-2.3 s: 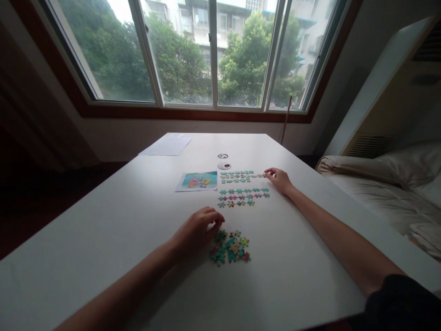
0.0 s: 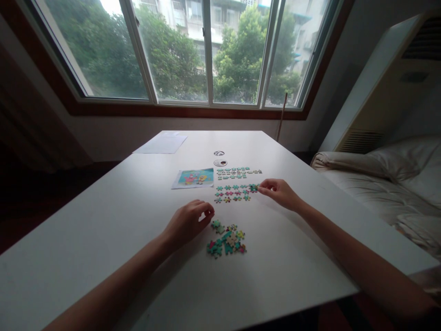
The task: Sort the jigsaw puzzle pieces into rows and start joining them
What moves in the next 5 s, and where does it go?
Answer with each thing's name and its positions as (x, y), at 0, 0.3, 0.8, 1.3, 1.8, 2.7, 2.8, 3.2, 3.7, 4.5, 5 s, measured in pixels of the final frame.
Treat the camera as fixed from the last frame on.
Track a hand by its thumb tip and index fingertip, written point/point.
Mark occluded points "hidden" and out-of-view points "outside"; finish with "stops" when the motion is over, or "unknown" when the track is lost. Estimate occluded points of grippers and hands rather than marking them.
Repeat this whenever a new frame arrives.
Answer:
green puzzle piece: (254, 188) (257, 196) stops
green edge puzzle piece: (216, 224) (216, 224) (216, 224) (217, 224) (219, 219) (229, 218) (231, 211) (248, 191) (253, 174) (249, 176) (249, 176)
left hand: (210, 214)/(212, 217) (210, 214)/(212, 216) (208, 215)/(212, 217) (213, 226)/(221, 221) (216, 219)/(215, 219) (227, 218)/(229, 209) (224, 216)/(226, 209) (215, 221)/(218, 224) stops
right hand: (259, 189)/(259, 192) (262, 196)/(263, 199) (262, 197)/(259, 196) (260, 195)/(257, 195) (247, 207)/(244, 207) (234, 219)/(235, 220) (239, 210)/(239, 213) (253, 191)/(253, 194) (256, 174)/(256, 176) (251, 176)/(250, 176) (253, 174)/(250, 173)

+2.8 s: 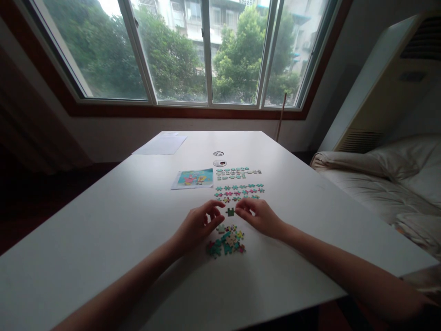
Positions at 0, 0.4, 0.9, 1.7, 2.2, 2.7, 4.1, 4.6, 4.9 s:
green edge puzzle piece: (230, 211) (247, 191) (252, 175) (248, 177) stops
olive green puzzle piece: hidden hidden hidden hidden hidden (221, 228) (226, 220) (246, 188) (247, 185)
left hand: (223, 217)/(225, 210) (214, 221)/(217, 224) (213, 222)/(217, 226) (213, 222)/(217, 226) (212, 222)/(217, 226) (219, 232)/(222, 228) (225, 223)/(225, 217) (214, 219)/(218, 221) (214, 221)/(219, 223)
right hand: (238, 210)/(238, 213) (252, 191)/(252, 195) (255, 174)/(255, 176) (250, 177)/(250, 176) (252, 175)/(249, 174) (245, 199)/(240, 200) (231, 223)/(231, 223) (251, 189)/(251, 192) (252, 186)/(252, 188)

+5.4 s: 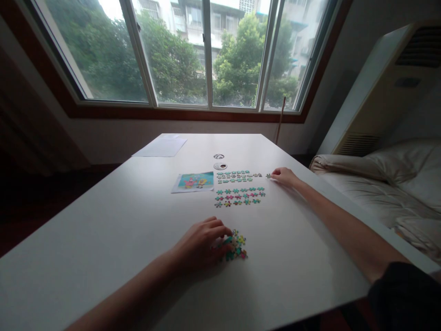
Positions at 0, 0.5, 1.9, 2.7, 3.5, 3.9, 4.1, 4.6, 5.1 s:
dark green puzzle piece: hidden (232, 240) (233, 218) (258, 190) (271, 189) stops
multicolored puzzle piece: hidden hidden hidden (232, 233) (232, 233) (232, 233) (232, 233) (232, 231) (225, 227)
left hand: (229, 246)/(235, 240) (230, 252)/(240, 244) (224, 218)/(228, 215) (218, 225)/(224, 226) (219, 225)/(225, 226) (219, 225)/(226, 227) (219, 226)/(226, 228) (225, 233)/(235, 232) (221, 229)/(224, 229)
right hand: (271, 176)/(272, 178) (267, 176)/(266, 175) (240, 218)/(240, 220) (262, 191)/(262, 193) (272, 189)/(270, 189) (273, 188)/(270, 186) (273, 188)/(270, 186) (267, 190)/(264, 189) (243, 223)/(237, 223)

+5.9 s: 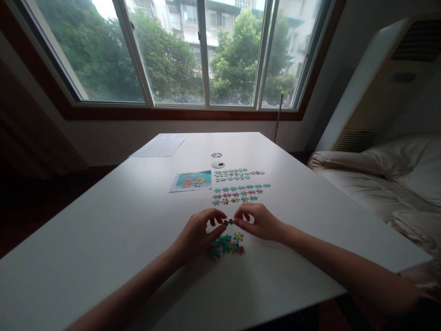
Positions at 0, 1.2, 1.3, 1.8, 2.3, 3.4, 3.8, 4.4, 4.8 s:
multicolored puzzle piece: (229, 222) (264, 198) stops
yellow-green puzzle piece: (238, 236) (238, 236) (238, 236) (238, 236) (238, 235) (231, 220) (231, 217) (261, 188) (272, 198)
left hand: (223, 226)/(225, 221) (216, 224)/(219, 228) (215, 225)/(219, 228) (216, 225)/(220, 229) (216, 225)/(220, 229) (228, 224)/(227, 229) (228, 221)/(228, 224) (237, 251)/(243, 241) (239, 251)/(243, 249)
right hand: (237, 221)/(237, 222) (269, 196)/(272, 199) (269, 197)/(269, 197) (266, 197)/(264, 197) (244, 240)/(239, 231) (235, 223)/(234, 217) (237, 216)/(237, 218) (265, 189)/(267, 191) (275, 197)/(278, 198)

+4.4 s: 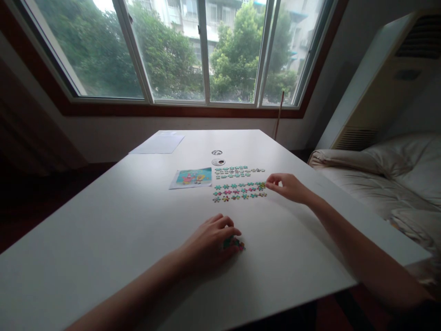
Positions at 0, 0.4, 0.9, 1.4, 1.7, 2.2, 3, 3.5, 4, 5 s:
yellow-green puzzle piece: (262, 186) (272, 195) stops
orange-red puzzle piece: (240, 246) (241, 245) (240, 237) (239, 236) (237, 229) (232, 219) (263, 183) (274, 187) (271, 188) (268, 188)
pink and teal puzzle piece: hidden hidden hidden hidden hidden hidden (210, 245) (211, 242) (221, 221) (230, 214)
left hand: (237, 248)/(243, 238) (240, 248)/(243, 245) (231, 228)/(233, 231) (237, 237)/(238, 234) (234, 229)/(233, 229) (231, 218)/(229, 221) (213, 254)/(208, 246) (210, 251)/(208, 244) (221, 224)/(216, 225) (229, 219)/(227, 218)
right hand: (266, 186)/(268, 189) (275, 194)/(278, 196) (273, 196)/(271, 193) (257, 207)/(257, 206) (245, 226)/(242, 225) (238, 218)/(237, 220) (267, 183)/(268, 187) (273, 187)/(274, 189) (269, 187)/(270, 187) (234, 217)/(235, 218)

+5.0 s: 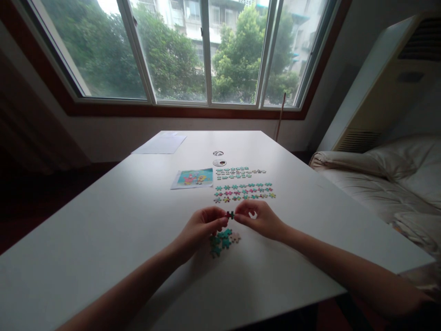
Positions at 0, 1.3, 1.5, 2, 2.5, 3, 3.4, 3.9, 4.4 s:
pink and teal puzzle piece: (231, 214) (276, 190) (276, 189) (276, 190) (277, 190) (277, 190) hidden hidden hidden
teal green puzzle piece: hidden (216, 241) (218, 237) (224, 211) (231, 215) (233, 212) (246, 193) (258, 178) (255, 175)
left hand: (230, 220)/(228, 219) (213, 242)/(209, 242) (217, 239)/(212, 239) (224, 214)/(220, 217) (231, 217)/(228, 223) (233, 222)/(230, 225) (221, 249)/(217, 248) (214, 255)/(217, 247) (210, 254)/(215, 250)
right hand: (235, 218)/(236, 218) (279, 191)/(279, 190) (278, 190)/(277, 190) (260, 194)/(259, 195) (233, 223)/(234, 223) (236, 216)/(237, 217) (249, 196)/(250, 198) (261, 181)/(261, 183) (257, 177)/(256, 176)

